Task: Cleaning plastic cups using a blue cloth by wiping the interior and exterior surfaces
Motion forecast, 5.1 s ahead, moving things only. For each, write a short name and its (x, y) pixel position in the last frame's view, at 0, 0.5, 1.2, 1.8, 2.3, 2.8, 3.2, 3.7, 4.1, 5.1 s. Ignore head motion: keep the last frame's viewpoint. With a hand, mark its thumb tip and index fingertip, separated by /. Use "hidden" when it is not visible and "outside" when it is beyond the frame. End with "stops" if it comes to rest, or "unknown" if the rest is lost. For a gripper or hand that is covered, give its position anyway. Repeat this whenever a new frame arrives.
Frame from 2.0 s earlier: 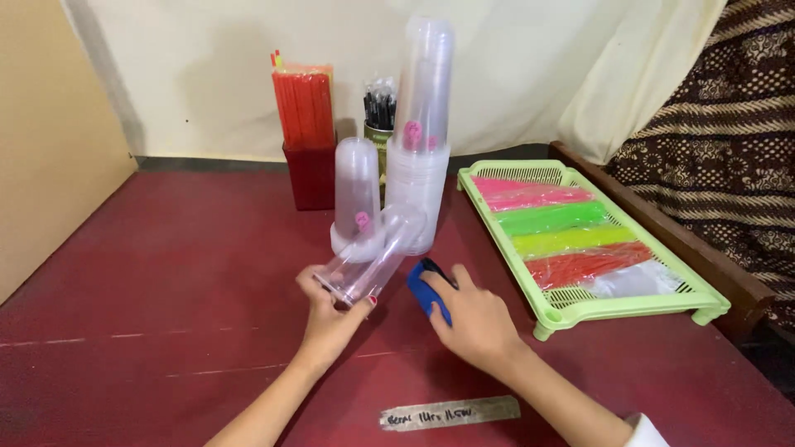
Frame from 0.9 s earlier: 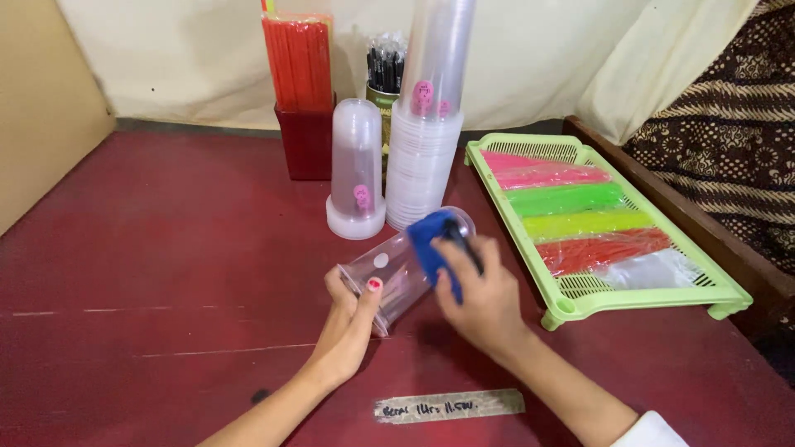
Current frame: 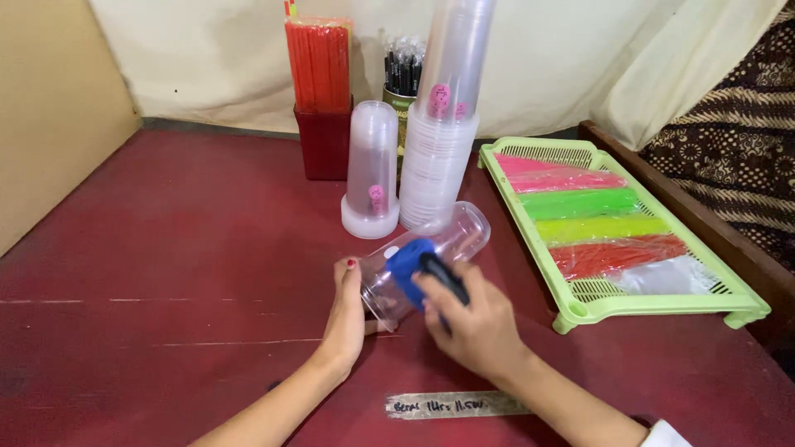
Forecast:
clear plastic cup: (421, 262) (417, 271) (431, 260) (441, 260) (436, 251) (440, 262) (436, 257) (440, 266) stops
blue cloth with black trim: (425, 278) (461, 257) (451, 262) (428, 293) (468, 252) (436, 281) (408, 312) (501, 230) (453, 266) (518, 217)
left hand: (351, 261)/(369, 267) (382, 285)/(370, 268) (389, 283)/(397, 276) (364, 263)/(401, 275) (394, 293)/(391, 256) (402, 306)/(387, 258) (369, 267)/(404, 275) (399, 292)/(397, 262) (403, 299)/(392, 255) (383, 271)/(395, 271)
right hand: (431, 300)/(417, 276) (459, 274)/(465, 236) (448, 286)/(446, 259) (427, 322)/(422, 287) (467, 277)/(464, 250) (440, 303)/(431, 263) (414, 339)/(398, 314) (494, 247)/(500, 210) (449, 282)/(446, 244) (509, 233)/(515, 195)

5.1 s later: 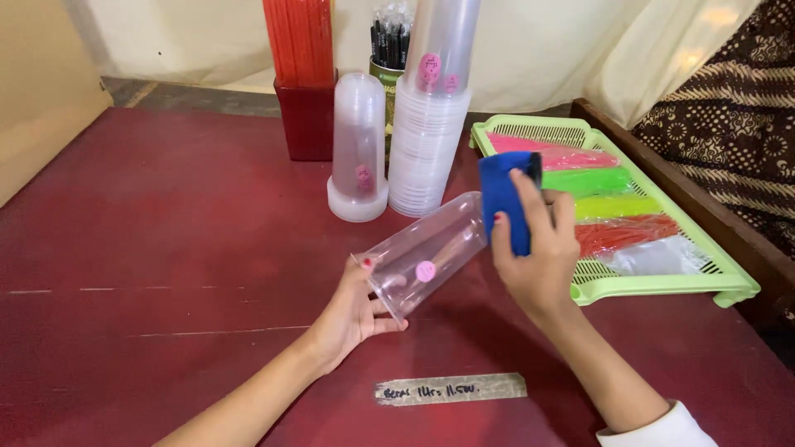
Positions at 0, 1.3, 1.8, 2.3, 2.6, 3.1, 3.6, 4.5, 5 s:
clear plastic cup: (427, 255) (426, 251) (428, 253) (400, 232) (379, 218) (426, 244) (415, 229) (411, 227) (396, 216)
blue cloth with black trim: (509, 201) (415, 287) (438, 255) (381, 294) (378, 300) (397, 292) (398, 288) (417, 291) (460, 239)
left hand: (369, 259)/(382, 259) (415, 323)/(377, 252) (403, 294)/(375, 246) (314, 238)/(367, 243) (299, 231)/(375, 246) (355, 262)/(365, 250) (326, 250)/(363, 248) (395, 292)/(355, 223) (392, 282)/(346, 217)
right hand: (499, 218)/(506, 178) (416, 309)/(412, 266) (441, 271)/(436, 235) (387, 334)/(366, 311) (390, 330)/(362, 319) (400, 322)/(382, 309) (400, 325)/(383, 302) (414, 315)/(398, 290) (456, 255)/(450, 217)

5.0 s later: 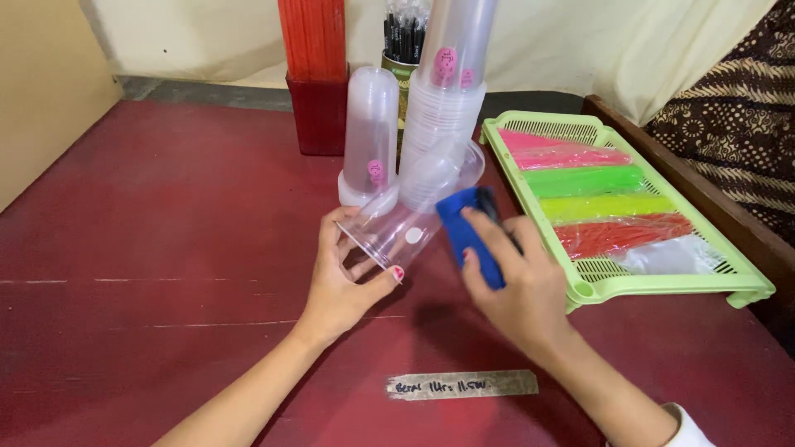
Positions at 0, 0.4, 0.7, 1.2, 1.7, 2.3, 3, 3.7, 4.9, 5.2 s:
clear plastic cup: (410, 211) (410, 200) (424, 201) (444, 235) (443, 234) (447, 235) (455, 223) (441, 207) (453, 221) (444, 230)
blue cloth with black trim: (476, 235) (439, 272) (428, 278) (531, 214) (436, 265) (542, 216) (554, 214) (433, 269) (554, 206) (464, 250)
left hand: (406, 277)/(360, 211) (387, 258)/(368, 217) (382, 255)/(378, 213) (417, 306)/(393, 227) (417, 310)/(388, 238) (416, 313)/(389, 223) (421, 297)/(389, 211) (405, 276)/(382, 207) (428, 299)/(382, 215) (430, 307)/(386, 216)
right hand: (471, 251)/(466, 213) (435, 293)/(429, 258) (427, 305)/(413, 283) (519, 221)/(529, 183) (440, 285)/(426, 259) (564, 200)/(571, 161) (547, 219)/(564, 179) (452, 289)/(421, 274) (550, 213)/(547, 176) (467, 269)/(454, 238)

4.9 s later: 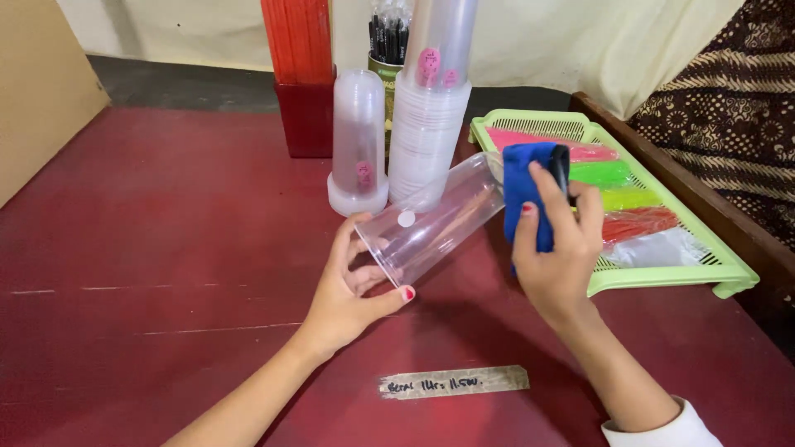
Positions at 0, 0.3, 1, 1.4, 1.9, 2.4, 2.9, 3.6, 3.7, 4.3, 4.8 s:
clear plastic cup: (437, 220) (428, 228) (441, 232) (426, 232) (438, 225) (424, 216) (425, 222) (439, 246) (436, 243) (441, 222) (430, 240)
blue cloth with black trim: (534, 201) (448, 248) (531, 218) (519, 224) (549, 215) (520, 218) (427, 261) (435, 269) (434, 270) (420, 283) (444, 265)
left hand: (414, 297)/(367, 215) (416, 306)/(370, 216) (419, 312)/(384, 218) (361, 241)/(355, 205) (335, 221)/(385, 216) (370, 250)/(380, 216) (376, 256)/(380, 238) (414, 308)/(384, 214) (412, 307)/(382, 209) (383, 260)/(379, 218) (413, 309)/(381, 220)
right hand: (530, 209)/(526, 172) (452, 267)/(438, 236) (550, 202)/(553, 163) (528, 222)/(544, 186) (546, 232)/(572, 203) (512, 231)/(515, 198) (431, 285)/(416, 266) (439, 283)/(425, 255) (439, 287)/(425, 259) (434, 312)/(405, 296) (447, 282)/(427, 250)

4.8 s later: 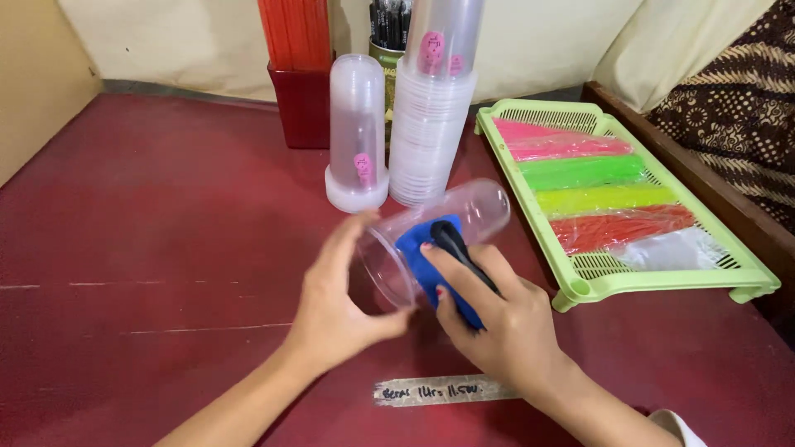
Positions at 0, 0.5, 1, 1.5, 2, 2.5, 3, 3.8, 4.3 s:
clear plastic cup: (431, 240) (414, 210) (430, 230) (431, 223) (432, 217) (429, 224) (440, 244) (428, 207) (376, 167)
blue cloth with black trim: (445, 268) (416, 271) (537, 213) (539, 216) (546, 218) (421, 277) (486, 228) (404, 286) (474, 265)
left hand: (410, 313)/(378, 217) (341, 232)/(370, 220) (399, 303)/(366, 207) (358, 244)/(351, 186) (387, 285)/(349, 191) (399, 302)/(363, 209) (402, 309)/(404, 237) (358, 258)/(373, 226) (354, 251)/(358, 236)
right hand: (448, 285)/(426, 252) (431, 299)/(399, 283) (534, 212)/(551, 168) (556, 207)/(587, 166) (546, 208)/(565, 163) (431, 299)/(409, 281) (482, 245)/(478, 202) (422, 318)/(391, 297) (483, 270)/(500, 228)

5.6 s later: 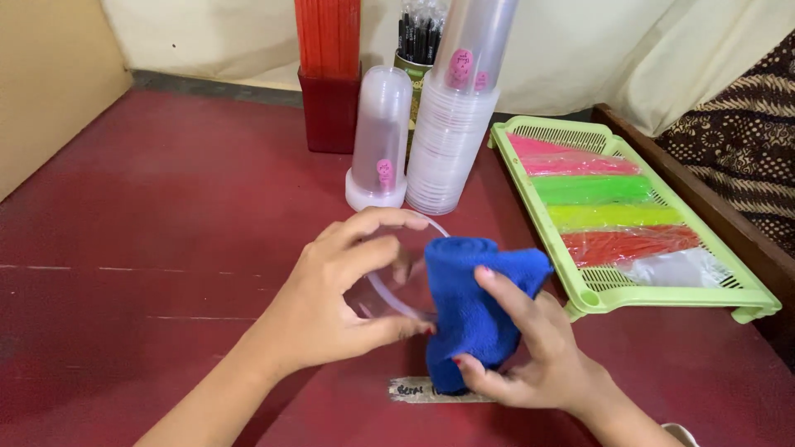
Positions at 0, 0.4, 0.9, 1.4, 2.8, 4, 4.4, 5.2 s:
clear plastic cup: (379, 281) (377, 288) (385, 287) (368, 296) (369, 307) (354, 340) (362, 324) (358, 337)
blue cloth with black trim: (475, 308) (465, 316) (456, 307) (448, 315) (449, 330) (434, 352) (435, 338) (435, 345)
left hand: (437, 330)/(408, 278) (443, 331)/(428, 323) (446, 322)/(431, 320) (449, 313)/(434, 302) (443, 341)/(441, 312) (423, 309)/(418, 317) (419, 315)/(423, 292) (433, 316)/(417, 316)
right hand: (460, 360)/(482, 280) (441, 350)/(440, 276) (439, 326)/(437, 307) (445, 317)/(436, 293) (453, 325)/(441, 303) (432, 348)/(437, 326) (434, 329)/(434, 306) (437, 337)/(438, 321)

